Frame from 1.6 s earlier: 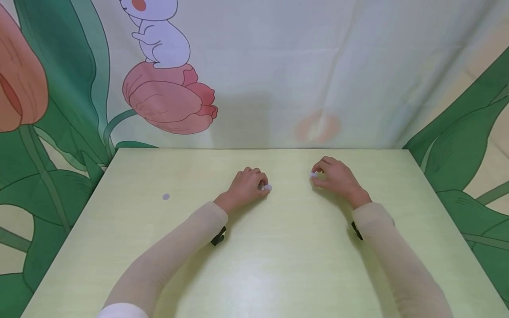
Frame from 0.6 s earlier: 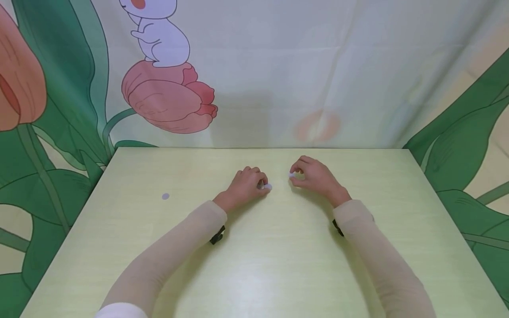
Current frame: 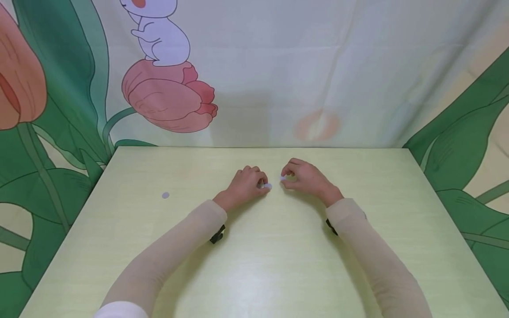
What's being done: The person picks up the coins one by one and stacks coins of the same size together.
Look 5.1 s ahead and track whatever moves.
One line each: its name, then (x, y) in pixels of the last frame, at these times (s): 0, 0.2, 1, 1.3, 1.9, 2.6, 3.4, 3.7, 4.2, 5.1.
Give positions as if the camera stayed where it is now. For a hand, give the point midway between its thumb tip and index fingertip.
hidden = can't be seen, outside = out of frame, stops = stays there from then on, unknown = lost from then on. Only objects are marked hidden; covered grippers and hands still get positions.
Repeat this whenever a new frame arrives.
small silver coin: (283, 178) (280, 180) (277, 185) stops
left hand: (260, 184) (261, 184) (260, 184) (260, 184) (261, 184) (261, 184) (260, 184) (259, 184) (233, 176) (166, 191)

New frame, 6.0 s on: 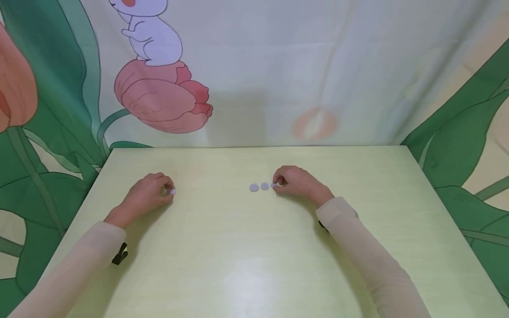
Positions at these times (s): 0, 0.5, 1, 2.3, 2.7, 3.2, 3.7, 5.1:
silver coin: (173, 192) (182, 189) (192, 192) (242, 199) (237, 187) (256, 186) (256, 184) (270, 182)
left hand: (176, 189) (185, 187) (194, 189) (236, 195) (231, 183) (249, 181) (248, 179) (263, 180)

